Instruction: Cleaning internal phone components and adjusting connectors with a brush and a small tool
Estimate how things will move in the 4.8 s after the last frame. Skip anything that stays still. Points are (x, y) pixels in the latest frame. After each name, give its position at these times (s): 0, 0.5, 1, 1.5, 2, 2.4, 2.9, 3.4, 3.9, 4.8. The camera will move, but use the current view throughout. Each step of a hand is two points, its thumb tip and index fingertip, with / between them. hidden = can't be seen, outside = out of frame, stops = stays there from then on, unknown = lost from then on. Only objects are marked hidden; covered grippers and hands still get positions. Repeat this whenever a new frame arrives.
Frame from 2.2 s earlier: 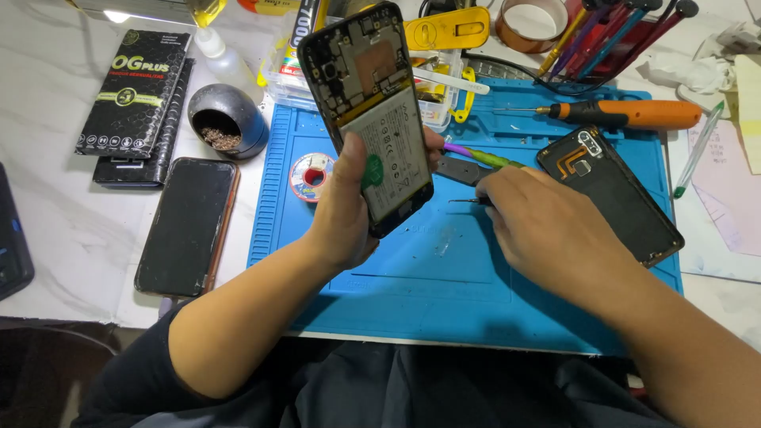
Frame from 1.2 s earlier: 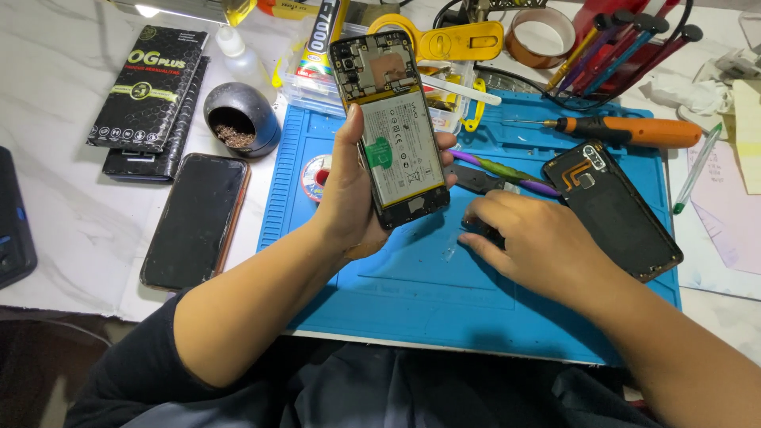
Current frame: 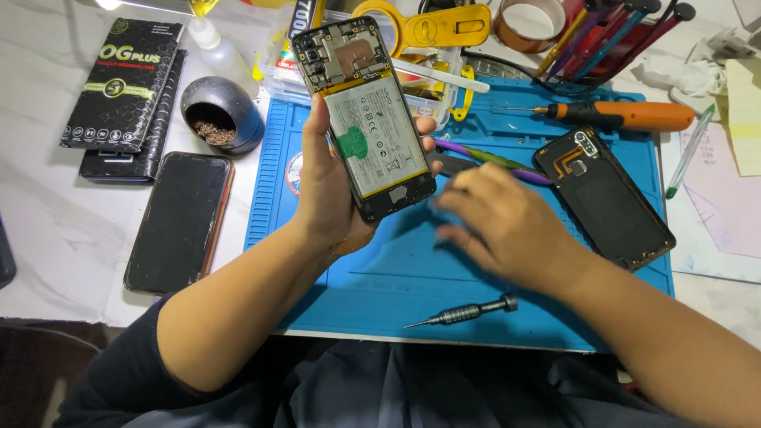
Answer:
opened smartphone with exposed battery: (363, 119) (373, 127) (376, 127) (369, 127) (375, 130) (378, 128) (366, 122) (353, 129) stops
black-handled pry tool: (455, 166) (462, 172) (466, 176) (520, 219) (454, 282) (521, 226) (524, 208) (500, 226) (525, 194) (517, 186)
black phone speaker module: (398, 196) (397, 212) (399, 213) (397, 205) (399, 208) (397, 214) (396, 212) (402, 213) (394, 222) (391, 225)
left hand: (318, 95)/(408, 90) (329, 107)/(418, 100) (328, 107)/(425, 101) (320, 102)/(411, 104) (325, 105)/(419, 104) (325, 106)/(427, 104) (319, 113)/(416, 100) (331, 155)/(408, 119) (305, 139)/(405, 114) (305, 131)/(404, 107)
right hand: (434, 234)/(439, 204) (465, 184)/(451, 176) (482, 181)/(480, 173) (491, 214)/(482, 198) (444, 278)/(423, 276) (489, 225)/(485, 197) (495, 202)/(492, 182) (471, 213)/(478, 198) (500, 194)/(499, 174) (505, 187)/(504, 169)

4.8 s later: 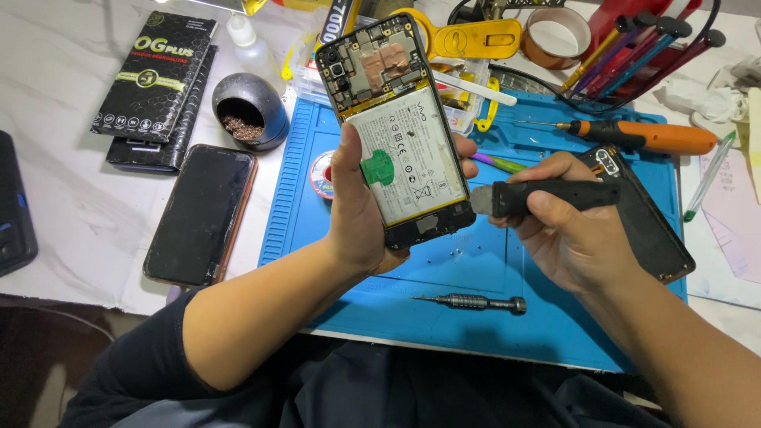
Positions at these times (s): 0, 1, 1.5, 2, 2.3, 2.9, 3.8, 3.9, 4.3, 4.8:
black-handled pry tool: (547, 196) (538, 201) (577, 197) (577, 205) (527, 282) (495, 278) (492, 279) (499, 282) (548, 248) (519, 263)
black phone speaker module: (429, 225) (428, 216) (480, 260) stops
left hand: (346, 129)/(442, 112) (380, 127)/(430, 114) (379, 126)/(442, 112) (367, 121)/(438, 101) (363, 123)/(439, 99) (370, 154)/(443, 117) (365, 131)/(446, 123) (369, 130)/(456, 135) (376, 127)/(446, 113) (380, 133)/(445, 111)
right hand: (533, 197)/(532, 179) (518, 206)/(504, 187) (515, 198)/(516, 186) (513, 201)/(516, 183) (495, 256)/(488, 235) (478, 240)/(473, 237) (477, 232)/(471, 239) (475, 241)/(479, 244) (522, 207)/(529, 204) (506, 221)/(473, 206)

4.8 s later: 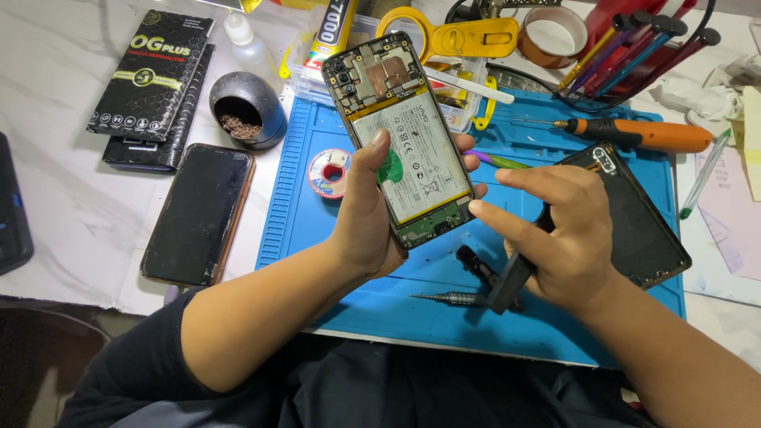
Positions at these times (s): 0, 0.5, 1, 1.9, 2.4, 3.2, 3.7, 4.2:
opened smartphone with exposed battery: (400, 140) (399, 139) (394, 133) (406, 135) (408, 138) (425, 154) (432, 179) (439, 205)
black-handled pry tool: (521, 264) (505, 264) (499, 268) (509, 269) (513, 270) (556, 269) (617, 330) hidden
left hand: (381, 135)/(445, 112) (390, 139)/(445, 117) (375, 128)/(439, 104) (381, 127)/(447, 109) (382, 128)/(450, 113) (379, 141)/(484, 152) unknown
right hand: (507, 222)/(474, 207) (481, 224)/(464, 204) (483, 218)/(463, 196) (485, 225)/(465, 199) (488, 231)/(465, 201) (508, 224)/(491, 224) (593, 347)/(579, 317) (542, 312)/(551, 290)

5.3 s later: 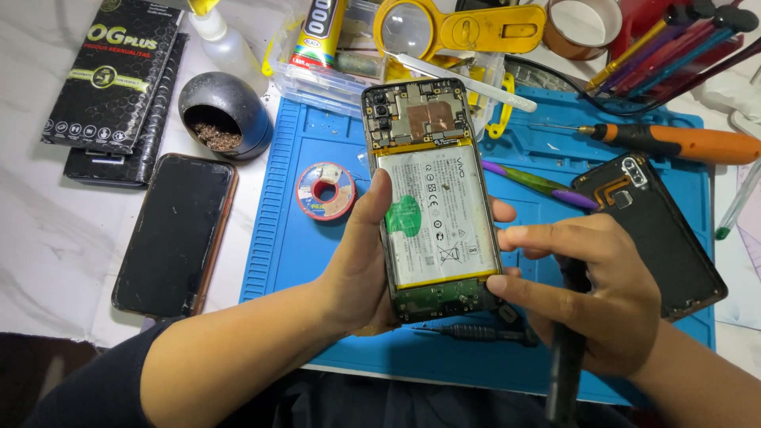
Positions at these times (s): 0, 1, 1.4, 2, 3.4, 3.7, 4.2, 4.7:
opened smartphone with exposed battery: (432, 200) (433, 209) stops
black-handled pry tool: (568, 339) (530, 346) (527, 347) (523, 353) (519, 344) (511, 347) (507, 348) (506, 357)
left hand: (379, 176)/(484, 180) (391, 184)/(487, 184) (396, 179)/(487, 188) (399, 178)/(487, 187) (402, 186)/(501, 205) (406, 184)/(492, 195) (404, 186)/(494, 197) (403, 189)/(489, 186)
right hand: (517, 281)/(498, 285) (503, 293)/(503, 278) (508, 297)/(497, 279) (508, 299)/(501, 280) (510, 297)/(503, 277) (528, 289)/(508, 281) (519, 291)/(506, 282) (501, 293)/(497, 283)

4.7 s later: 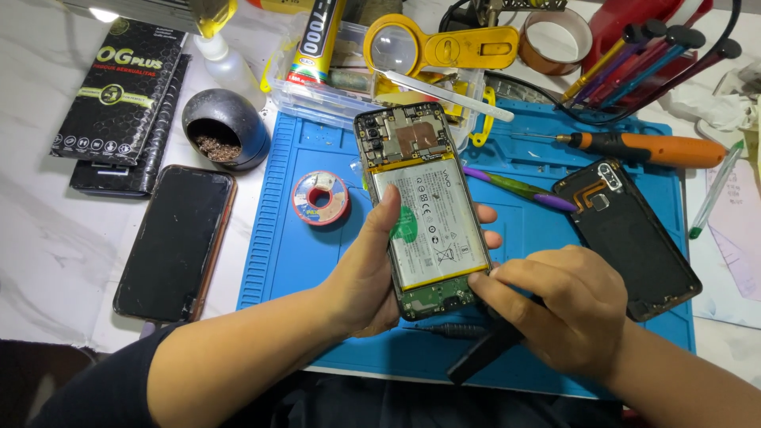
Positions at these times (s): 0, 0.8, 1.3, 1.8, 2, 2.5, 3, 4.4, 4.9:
opened smartphone with exposed battery: (423, 210) (426, 206) (403, 183) (411, 197) (412, 201) (398, 189) (361, 168) (377, 186) (372, 179)
black-handled pry tool: (490, 345) (490, 340) (560, 221) (495, 258) stops
purple and green toothbrush: (515, 187) (515, 187) (515, 187) (515, 187) (515, 187) (515, 187) (491, 187) (486, 292) (482, 290)
left hand: (391, 190)/(472, 188) (389, 187)/(475, 190) (361, 180)/(459, 165) (356, 168)/(454, 173) (348, 166)/(453, 174) (318, 159)/(449, 163) (285, 157)/(397, 121) (336, 186)/(448, 183) (349, 193)/(438, 171)
right hand: (485, 287)/(482, 279) (491, 288)/(483, 278) (547, 231)/(571, 154) (501, 259)/(500, 242) (500, 261)/(503, 244) (489, 259)/(491, 244) (509, 202)/(497, 165) (490, 293)/(482, 267) (488, 283)/(479, 265)

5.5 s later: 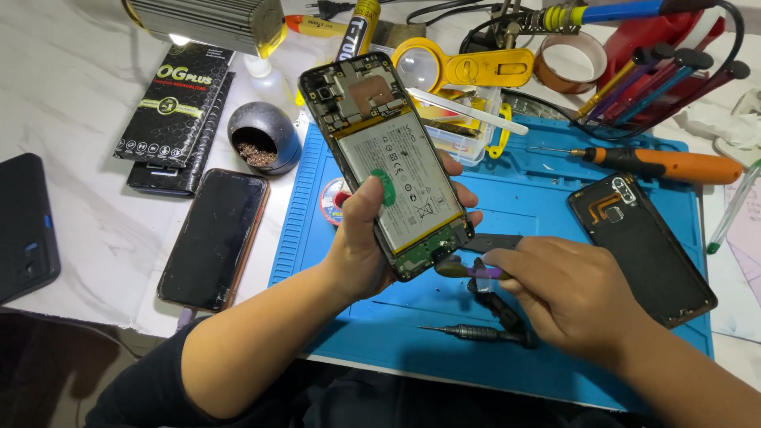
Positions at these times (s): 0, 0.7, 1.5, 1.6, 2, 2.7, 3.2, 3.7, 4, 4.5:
opened smartphone with exposed battery: (388, 166) (398, 172) (407, 181) (406, 182) (406, 183) (404, 184) (400, 180) (399, 184) (404, 189) (392, 183)
purple and green toothbrush: (493, 273) (499, 274) (572, 230) (546, 248) (536, 254) (510, 263) (534, 241) (514, 270) (518, 271) (509, 268)
left hand: (373, 181)/(444, 160) (374, 176)/(444, 158) (367, 156)/(447, 162) (367, 155)/(448, 164) (365, 156)/(448, 168) (363, 161)/(448, 171) (363, 161)/(444, 167) (363, 165)/(446, 170) (370, 170)/(449, 175) (361, 172)/(434, 158)
right hand: (506, 281)/(489, 263) (511, 276)/(497, 261) (573, 240)/(563, 227) (557, 256)/(542, 236) (546, 263)/(528, 240) (531, 269)/(512, 249) (539, 260)/(525, 235) (525, 271)/(506, 248) (523, 272)/(507, 246) (517, 276)/(513, 250)

